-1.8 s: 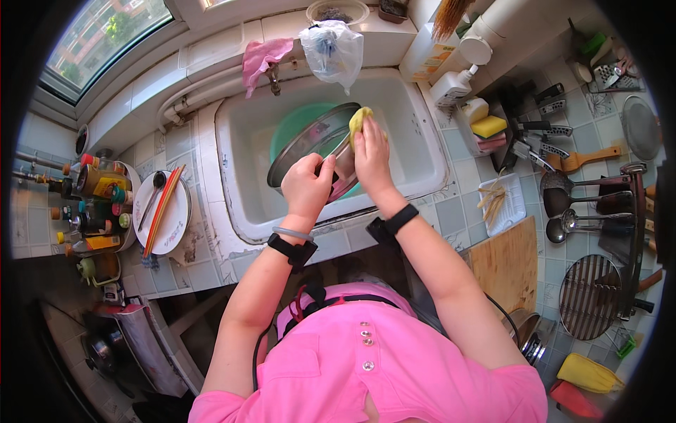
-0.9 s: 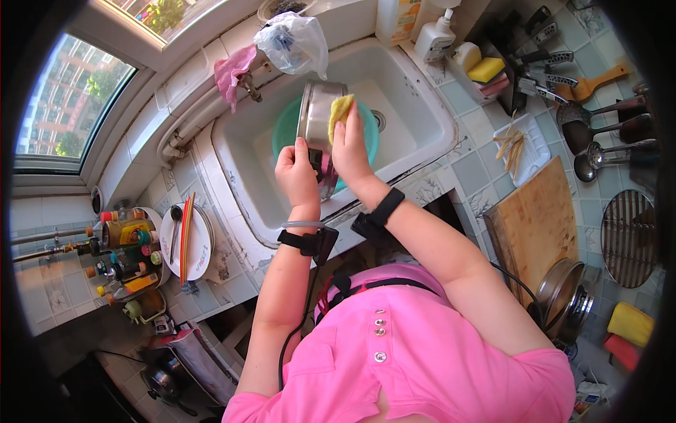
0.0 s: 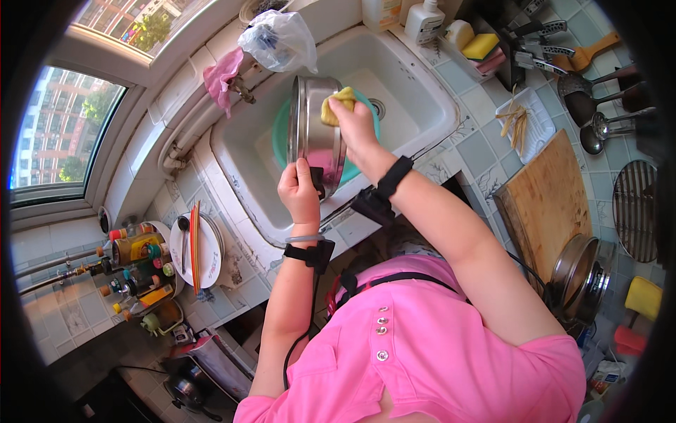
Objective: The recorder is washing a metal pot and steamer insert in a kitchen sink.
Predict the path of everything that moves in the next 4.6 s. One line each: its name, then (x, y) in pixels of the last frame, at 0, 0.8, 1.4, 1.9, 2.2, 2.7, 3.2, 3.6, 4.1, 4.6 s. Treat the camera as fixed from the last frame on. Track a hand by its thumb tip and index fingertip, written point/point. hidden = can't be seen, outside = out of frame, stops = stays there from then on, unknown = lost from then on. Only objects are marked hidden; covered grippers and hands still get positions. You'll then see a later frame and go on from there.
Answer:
stainless steel steamer insert: (317, 135) (316, 136) (314, 135) (316, 134) (312, 133) (316, 129) (320, 125) (326, 124) (323, 130) (320, 130)
yellow dishcloth: (337, 106) (341, 96) (338, 93) (329, 123) (347, 96) (355, 103) (363, 111) (330, 113) (316, 107) (314, 87)
left hand: (299, 160)/(309, 174) (300, 169)/(301, 186) (289, 152)/(299, 168) (297, 154)/(303, 169) (289, 159)/(288, 182) unknown
right hand: (330, 101)/(334, 102) (340, 87)/(332, 97) (334, 86)/(327, 94) (324, 116)/(330, 116) (340, 83)/(336, 95) (335, 144)/(337, 135) (360, 118)/(371, 111) (334, 127)/(338, 103) (321, 109)/(320, 90) (319, 97)/(321, 87)

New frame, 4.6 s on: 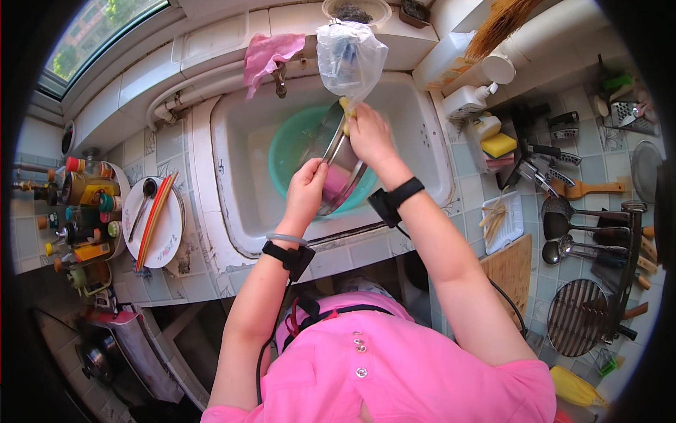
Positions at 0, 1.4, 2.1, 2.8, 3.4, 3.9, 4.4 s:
stainless steel steamer insert: (336, 157) (348, 143) (341, 141) (349, 161) (344, 148) (356, 154) (351, 155)
yellow dishcloth: (348, 111) (335, 170) (321, 179) (377, 131) (349, 183) (344, 188) (367, 165)
left hand: (325, 165)/(329, 167) (354, 135)/(353, 143) (332, 120)/(341, 128) (341, 153)/(335, 169) (327, 132)/(336, 143) (331, 141)/(330, 158) (321, 148)/(314, 170)
right hand: (348, 124)/(353, 114) (333, 192)/(342, 164) (332, 196)/(329, 169) (383, 126)/(378, 130) (336, 179)/(335, 184) (342, 178)/(336, 181) (374, 148)/(358, 156)

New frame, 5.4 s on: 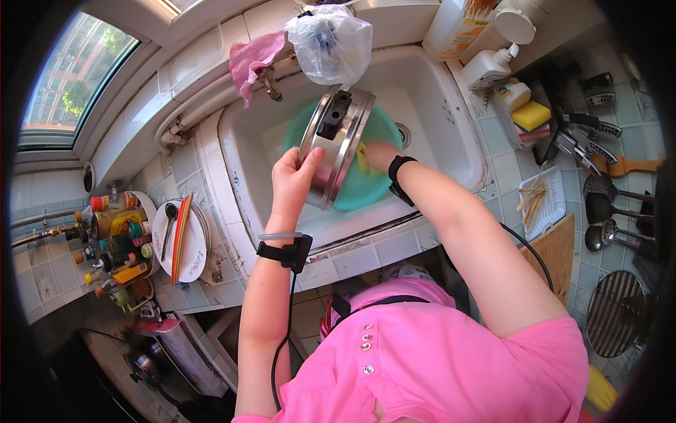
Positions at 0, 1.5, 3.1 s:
stainless steel steamer insert: (337, 144) (349, 155) (346, 159)
yellow dishcloth: (363, 157) (370, 93) (389, 110)
left hand: (320, 149)/(310, 169) (339, 152)/(338, 168) (328, 173)/(328, 182)
right hand: (369, 157)/(371, 159) (372, 107)/(373, 101) (379, 103)/(381, 105)

